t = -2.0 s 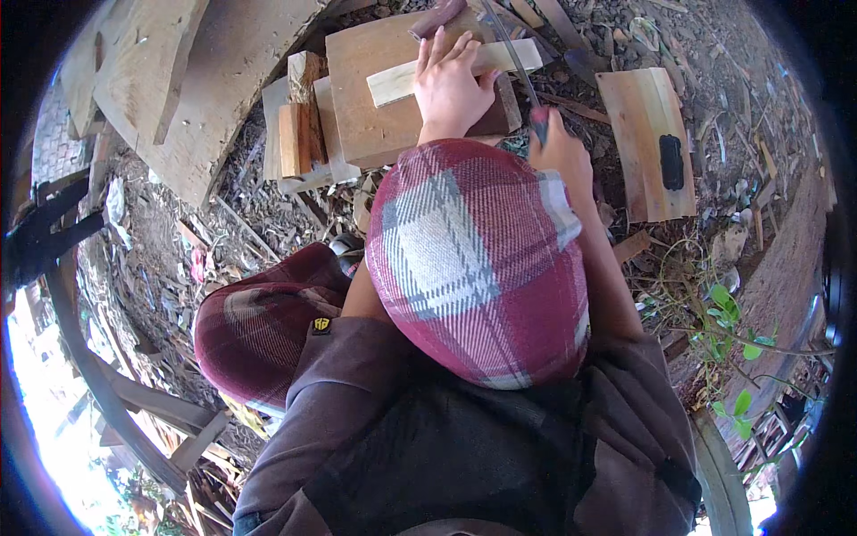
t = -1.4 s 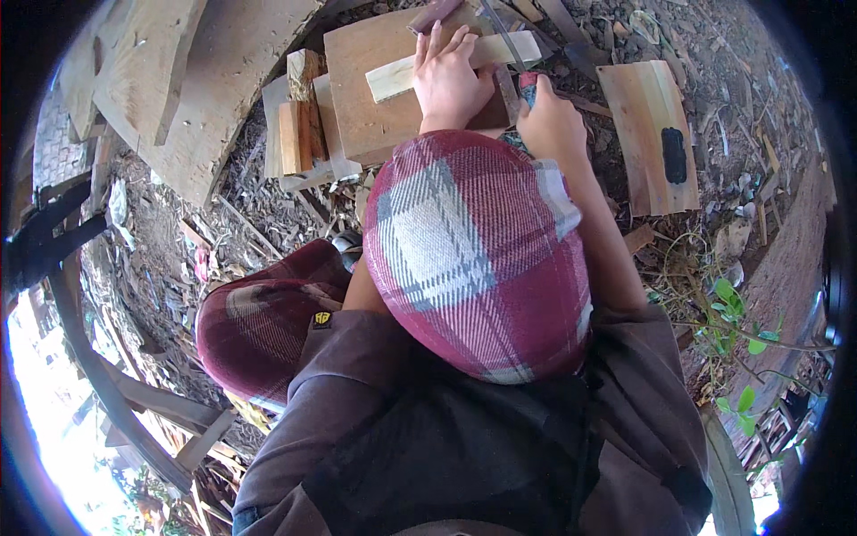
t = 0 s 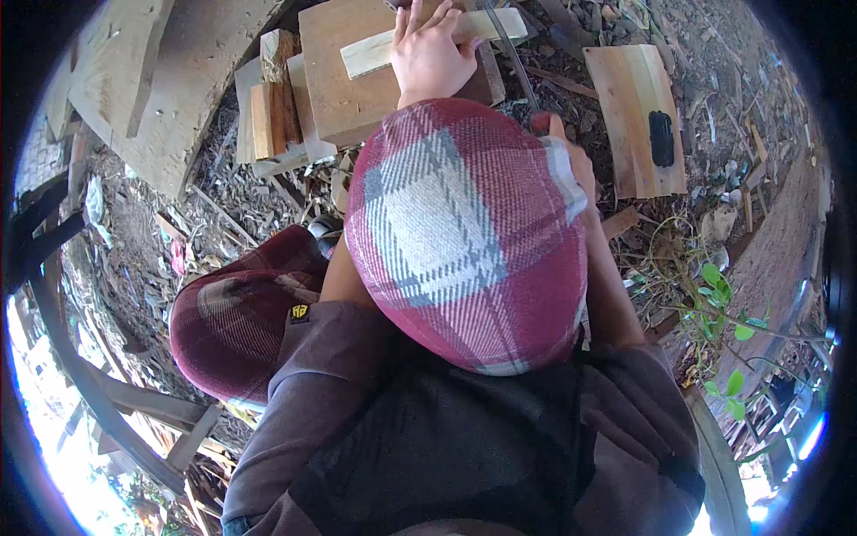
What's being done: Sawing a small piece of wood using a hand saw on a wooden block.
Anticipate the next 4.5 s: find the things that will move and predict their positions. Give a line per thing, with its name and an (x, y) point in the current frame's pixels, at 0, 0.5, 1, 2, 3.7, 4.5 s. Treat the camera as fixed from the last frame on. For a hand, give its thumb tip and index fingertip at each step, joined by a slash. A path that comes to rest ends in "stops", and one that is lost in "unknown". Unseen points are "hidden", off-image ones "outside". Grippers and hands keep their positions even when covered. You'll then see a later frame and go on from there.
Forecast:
hacksaw with red and dark handle: (521, 72) (554, 97) (577, 74) (525, 77) (518, 54) (527, 68)
left hand: (472, 37)/(458, 11) (485, 39)/(467, 10) (484, 46)/(484, 33) (479, 32)/(463, 4) (485, 49)/(475, 16) (492, 46)/(480, 16)
right hand: (530, 144)/(547, 124) (561, 179)/(578, 159) (562, 156)/(586, 135) (535, 150)/(555, 128) (530, 119)/(550, 107) (534, 146)/(550, 134)

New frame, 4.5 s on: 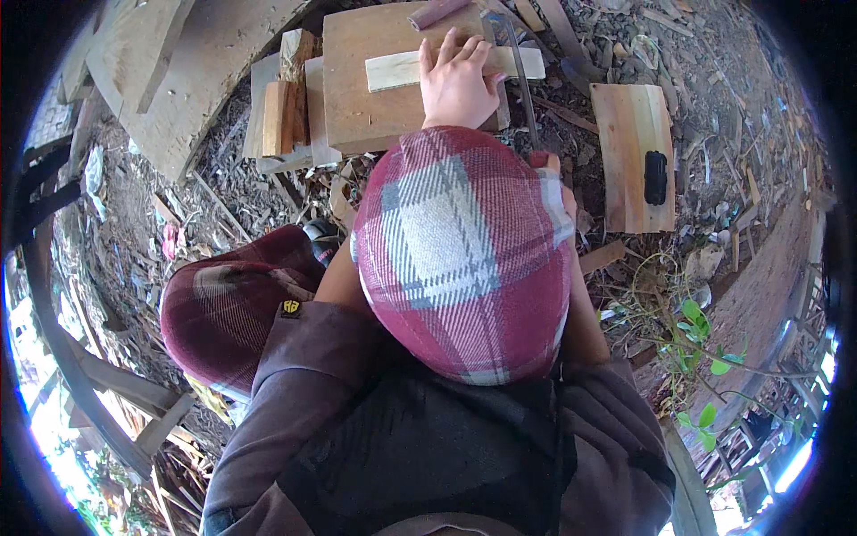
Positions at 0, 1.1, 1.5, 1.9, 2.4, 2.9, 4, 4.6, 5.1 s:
hacksaw with red and dark handle: (526, 96) (530, 99) (518, 73) (527, 106) (537, 106) (530, 114) (528, 107) (527, 105) (521, 94)
right hand: (525, 173)/(541, 162) (515, 154)/(533, 143) (512, 135)/(532, 129) (528, 185)/(545, 172) (539, 181)/(556, 169) (532, 179)/(555, 162) (525, 175)/(548, 158) (526, 164)/(544, 153) (519, 151)/(538, 141)

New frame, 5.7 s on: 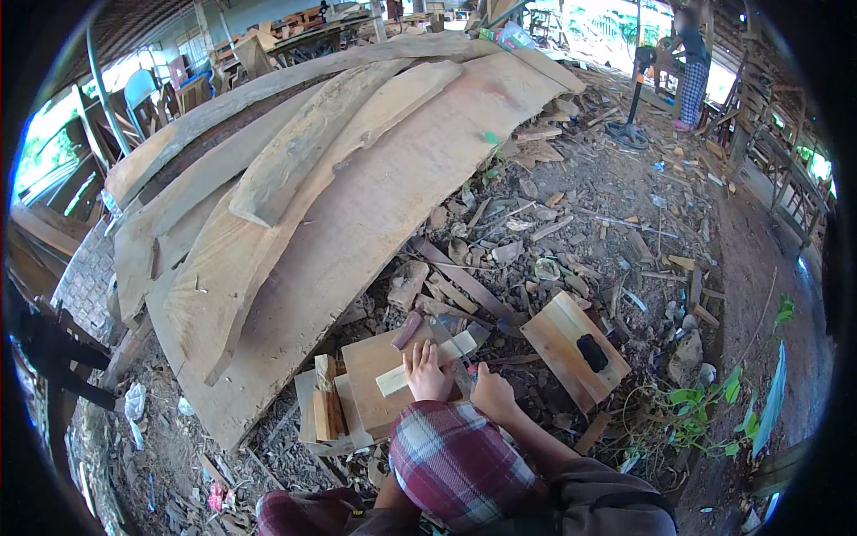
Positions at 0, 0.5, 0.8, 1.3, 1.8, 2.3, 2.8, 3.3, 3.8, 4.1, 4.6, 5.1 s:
hacksaw with red and dark handle: (459, 350) (471, 365) (463, 353) (462, 355) (469, 359) (471, 367) (476, 366) (464, 347) (466, 353) (468, 352) (460, 343) (460, 342)
right hand: (474, 386)/(484, 375) (486, 402)/(495, 389) (478, 390)/(486, 377) (480, 384)/(486, 375) (485, 396)/(496, 385) (493, 406)/(505, 389) (497, 408)/(508, 392) (481, 378)/(490, 364) (487, 390)/(496, 376) (491, 389)/(499, 373) (481, 374)/(487, 359) (481, 376)/(488, 360)

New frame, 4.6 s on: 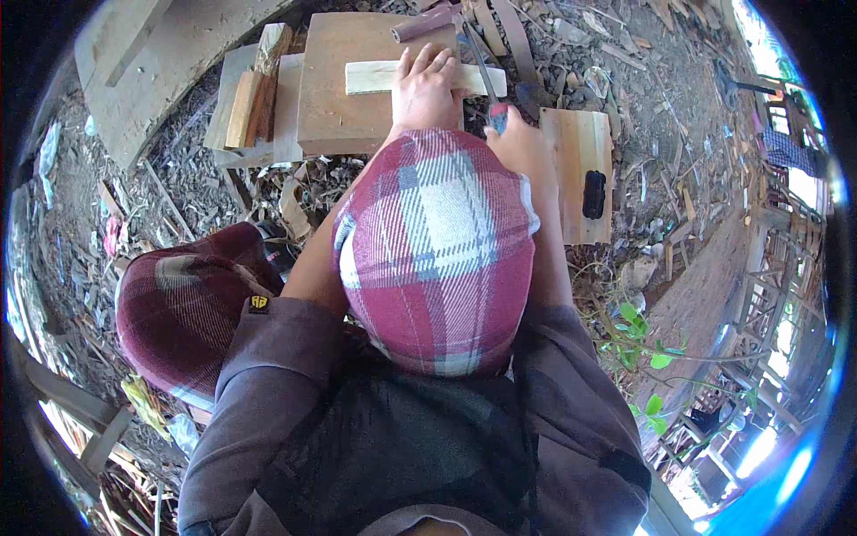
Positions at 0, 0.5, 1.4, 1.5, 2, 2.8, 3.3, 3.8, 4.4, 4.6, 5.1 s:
hacksaw with red and dark handle: (486, 78) (487, 77) (493, 112) (492, 88) (497, 102) (488, 94) (487, 77) (491, 95) (487, 102) (490, 122) (488, 110)
right hand: (491, 131)/(505, 118) (489, 133)/(505, 120) (488, 184)/(508, 172) (481, 151)/(500, 140) (488, 169)/(506, 157) (489, 155)/(506, 143) (493, 130)/(508, 117) (488, 144)/(506, 132) (481, 158)/(500, 146) (482, 205)/(500, 198) (468, 162)/(489, 158)

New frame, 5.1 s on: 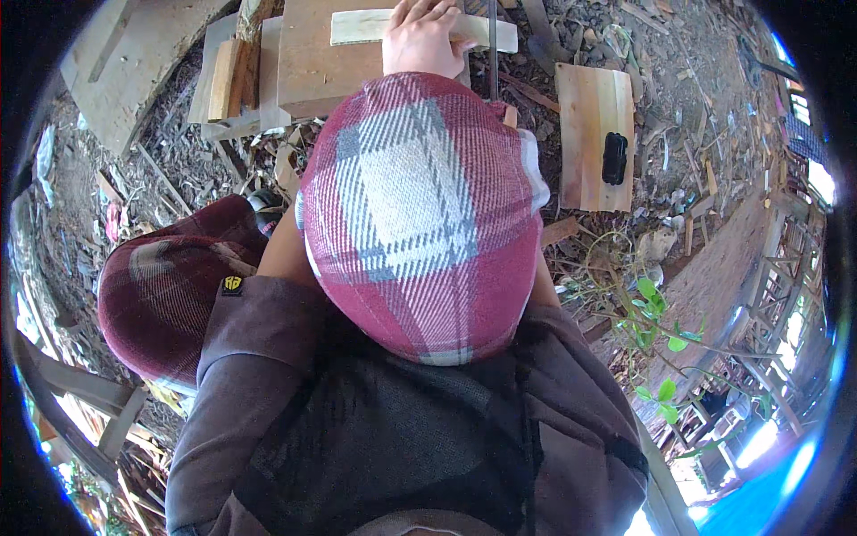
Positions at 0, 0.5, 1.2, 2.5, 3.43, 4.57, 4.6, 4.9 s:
hacksaw with red and dark handle: (493, 62) (486, 52) (494, 81) (486, 32) (492, 45) (472, 46) (478, 44) (495, 74)
pale flat wooden strip: (424, 28) (416, 31) (413, 28) (417, 28) (420, 27) (409, 38) (415, 38) (425, 30)
left hand: (461, 39)/(456, 9) (445, 41)/(445, 10) (448, 36)/(445, 5) (453, 37)/(448, 6) (454, 37)/(452, 7) (446, 50)/(443, 16) (445, 51)/(442, 17) (455, 45)/(450, 10)
right hand: (473, 119)/(497, 114) (481, 117)/(497, 107) (490, 151)/(509, 139) (483, 88)/(503, 77) (484, 115)/(503, 106) (476, 107)/(498, 96) (473, 94)/(495, 82) (489, 146)/(512, 133)

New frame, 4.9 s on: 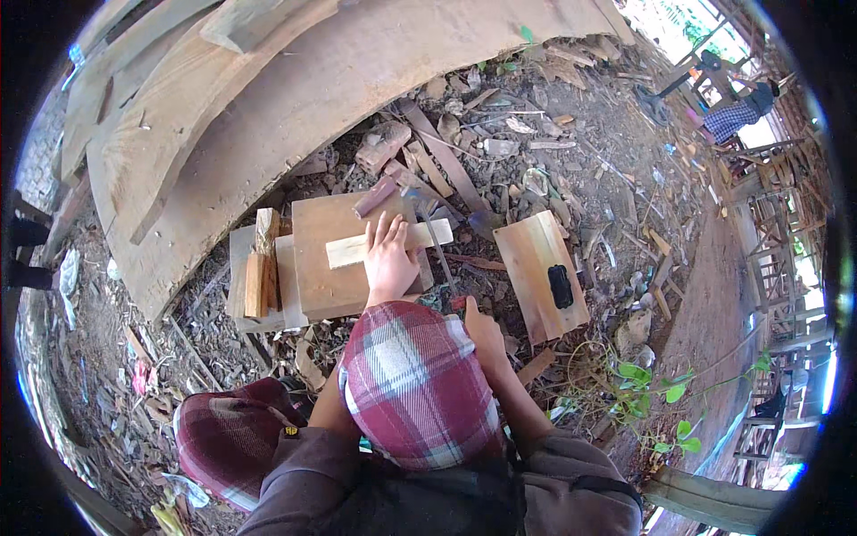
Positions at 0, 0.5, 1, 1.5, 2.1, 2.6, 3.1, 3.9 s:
hacksaw with red and dark handle: (445, 265) (441, 269) (436, 261) (437, 259) (443, 265) (453, 263) (443, 255) (436, 249)
right hand: (454, 321)/(469, 305) (450, 318)/(462, 303) (444, 310)/(458, 291) (445, 310)/(458, 291) (449, 318)/(461, 305) (459, 320)/(471, 306) (451, 316)/(467, 301) (442, 299)/(455, 284)

